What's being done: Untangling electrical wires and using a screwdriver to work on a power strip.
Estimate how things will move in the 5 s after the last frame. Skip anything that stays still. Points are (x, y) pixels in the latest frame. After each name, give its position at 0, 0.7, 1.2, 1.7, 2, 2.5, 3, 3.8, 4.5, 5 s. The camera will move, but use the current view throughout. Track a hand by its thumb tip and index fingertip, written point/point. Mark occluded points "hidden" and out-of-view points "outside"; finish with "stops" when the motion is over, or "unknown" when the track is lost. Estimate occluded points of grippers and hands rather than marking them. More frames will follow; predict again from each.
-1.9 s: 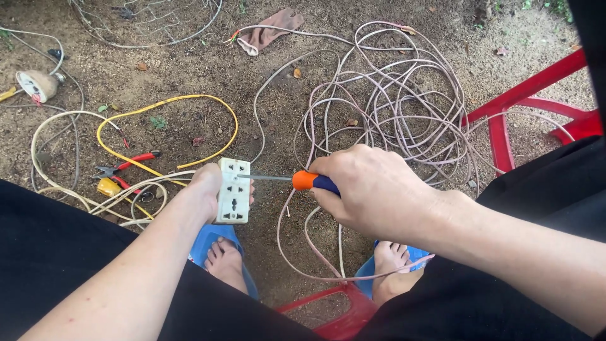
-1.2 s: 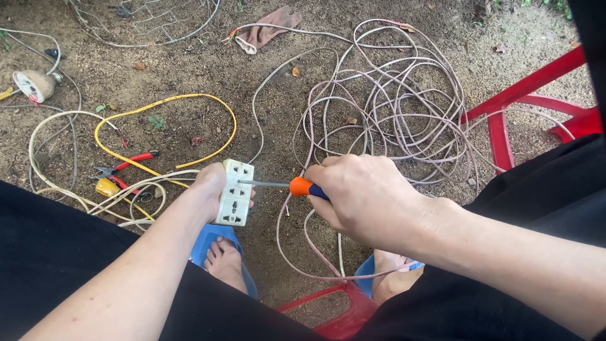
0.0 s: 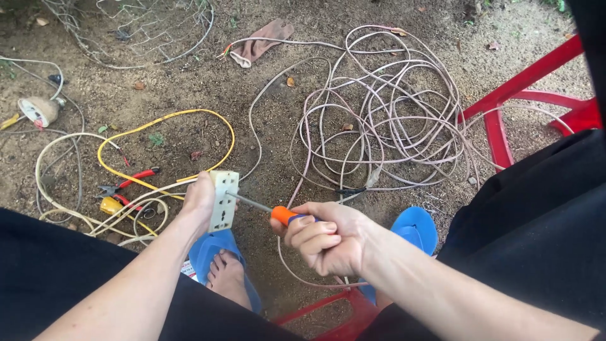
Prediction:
white power strip: (223, 201) (219, 210) (221, 212) (221, 215) (215, 223) (220, 218) (216, 213) (221, 218) (225, 216) (220, 221)
orange and blue screwdriver: (281, 215) (268, 218) (267, 219) (272, 207) (263, 214) (282, 213) (261, 236) (266, 204) (292, 210) (283, 219)
left hand: (204, 177)/(224, 189) (207, 184)/(229, 195) (200, 186)/(227, 198) (211, 195)/(235, 201) (207, 193)/(230, 208) (203, 198)/(227, 205) (209, 194)/(231, 199) (211, 195)/(234, 202) (209, 194)/(233, 201) (207, 194)/(230, 206)
right hand: (294, 210)/(286, 216) (275, 227)/(294, 224) (280, 222)/(259, 223) (294, 220)/(286, 200) (278, 208)/(288, 222) (283, 194)/(306, 210) (272, 252)/(289, 258) (276, 213)/(289, 199) (304, 188)/(313, 209) (297, 214)/(299, 239)

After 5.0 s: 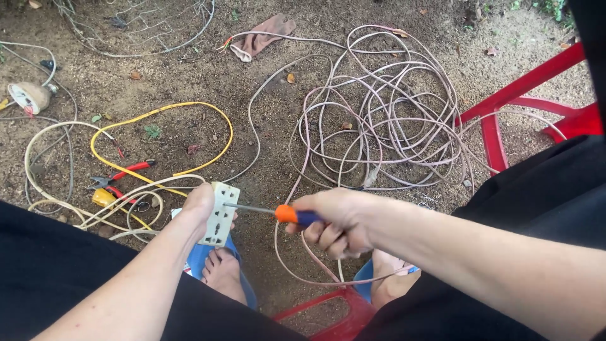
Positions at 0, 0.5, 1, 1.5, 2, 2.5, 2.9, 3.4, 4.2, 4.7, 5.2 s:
white power strip: (220, 214) (221, 209) (226, 210) (228, 208) (232, 204) (226, 200) (230, 205) (226, 204) (229, 210) stops
orange and blue screwdriver: (286, 214) (305, 212) (303, 188) (288, 196) (289, 200) (286, 209) (296, 192) (284, 214) (288, 201) (287, 211) (281, 194)
left hand: (207, 187)/(230, 199) (209, 186)/(233, 195) (216, 188)/(244, 197) (222, 188)/(245, 197) (223, 188)/(243, 196) (215, 171)/(233, 187) (218, 176)/(239, 192) (215, 178)/(236, 193) (217, 187)/(239, 197) (211, 179)/(237, 196) (220, 187)/(242, 193)
right hand: (300, 209)/(302, 235) (320, 213)/(314, 225) (323, 203)/(313, 184) (313, 207)/(292, 185) (311, 212)/(294, 189) (301, 206)/(312, 212) (311, 181)/(314, 187) (300, 222)/(311, 233) (315, 211)/(305, 191) (301, 203)/(309, 208) (302, 206)/(303, 183)

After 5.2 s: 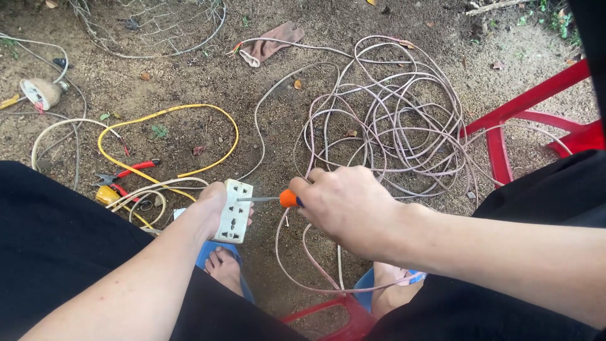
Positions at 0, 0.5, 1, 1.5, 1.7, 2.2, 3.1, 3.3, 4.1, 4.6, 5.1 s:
orange and blue screwdriver: (288, 198) (293, 217) (285, 205) (291, 210) (301, 196) (296, 214) (283, 207) (287, 206) (284, 210) (300, 226) (278, 213)
left hand: (225, 190)/(246, 196) (222, 189)/(242, 198) (219, 189)/(246, 201) (220, 188)/(242, 199) (221, 189)/(243, 199) (224, 183)/(246, 192) (216, 181)/(238, 192) (216, 181)/(237, 192) (222, 189)/(244, 199) (215, 186)/(239, 193) (223, 190)/(245, 202)
right hand: (308, 210)/(310, 188) (301, 211)/(312, 218) (306, 213)/(301, 198) (307, 196)/(290, 228) (314, 209)/(325, 190) (314, 227)/(314, 239) (293, 215)/(300, 200) (296, 203)/(303, 224) (294, 220)/(304, 206) (319, 235)/(310, 245) (289, 216)/(305, 220)

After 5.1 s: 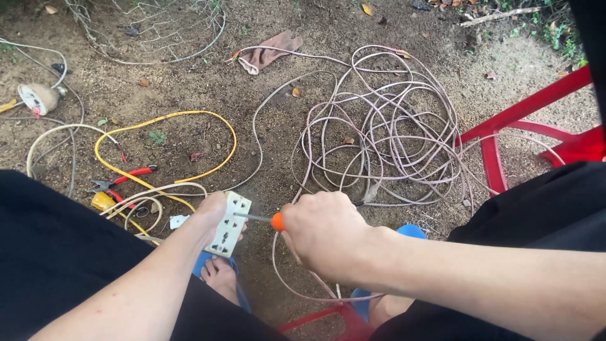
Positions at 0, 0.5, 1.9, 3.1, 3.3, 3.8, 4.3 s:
white power strip: (228, 224) (226, 216) (227, 196) (239, 187) (240, 189) (239, 195) (233, 213)
orange and blue screwdriver: (278, 222) (290, 234) (304, 205) (303, 207) (309, 202) (309, 206) (298, 208)
left hand: (223, 198)/(245, 210) (211, 190)/(233, 203) (216, 176)/(245, 177) (226, 162)/(253, 168) (228, 164)/(251, 168) (225, 173)/(249, 178) (219, 182)/(242, 189)
right hand: (289, 225)/(306, 229) (299, 231)/(303, 242) (314, 207)/(309, 243) (325, 196)/(315, 240) (328, 193)/(307, 219) (327, 200)/(328, 207) (317, 198)/(319, 209)

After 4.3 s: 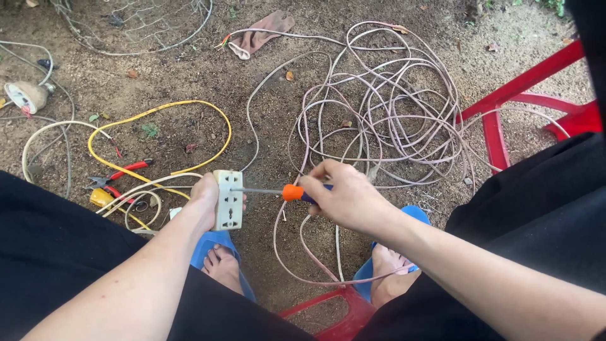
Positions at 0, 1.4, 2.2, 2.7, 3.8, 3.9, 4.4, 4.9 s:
white power strip: (228, 200) (225, 204) (224, 214) stops
left hand: (212, 170)/(236, 176) (208, 186)/(231, 192) (205, 191)/(230, 200) stops
right hand: (310, 181)/(313, 193) (295, 196)/(307, 176) (312, 199)/(310, 172) (301, 167)/(317, 179) (303, 170)/(315, 175) (305, 201)/(314, 174) (305, 179)/(322, 199) (305, 204)/(315, 188)

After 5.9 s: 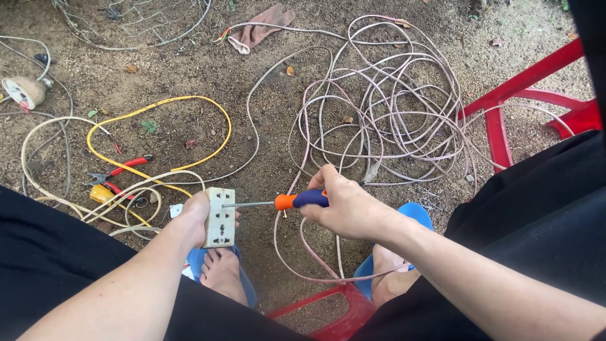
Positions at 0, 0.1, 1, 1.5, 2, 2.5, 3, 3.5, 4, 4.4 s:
white power strip: (220, 218) (222, 218) (220, 214) (221, 213) (219, 211) (248, 175) (240, 170) (237, 182) (241, 186) (238, 190)
orange and blue screwdriver: (284, 202) (287, 202) (288, 190) (292, 197) (301, 178) (286, 159) (307, 169) (310, 198) (307, 200) (301, 199)
left hand: (206, 195)/(230, 203) (206, 194)/(229, 202) (203, 191)/(230, 200) (203, 191)/(229, 198) (206, 189)/(230, 196) (239, 149)/(259, 155) (219, 146)/(251, 147) (217, 148)/(247, 158) (227, 154)/(252, 164) (222, 161)/(252, 174)
right hand: (304, 214)/(313, 190) (300, 190)/(320, 209) (308, 194)/(317, 178) (316, 171)/(325, 205) (329, 172)/(328, 210) (281, 190)/(285, 188) (313, 178)/(312, 157) (320, 215)/(302, 189) (316, 217)/(298, 193) (309, 210)/(296, 192)

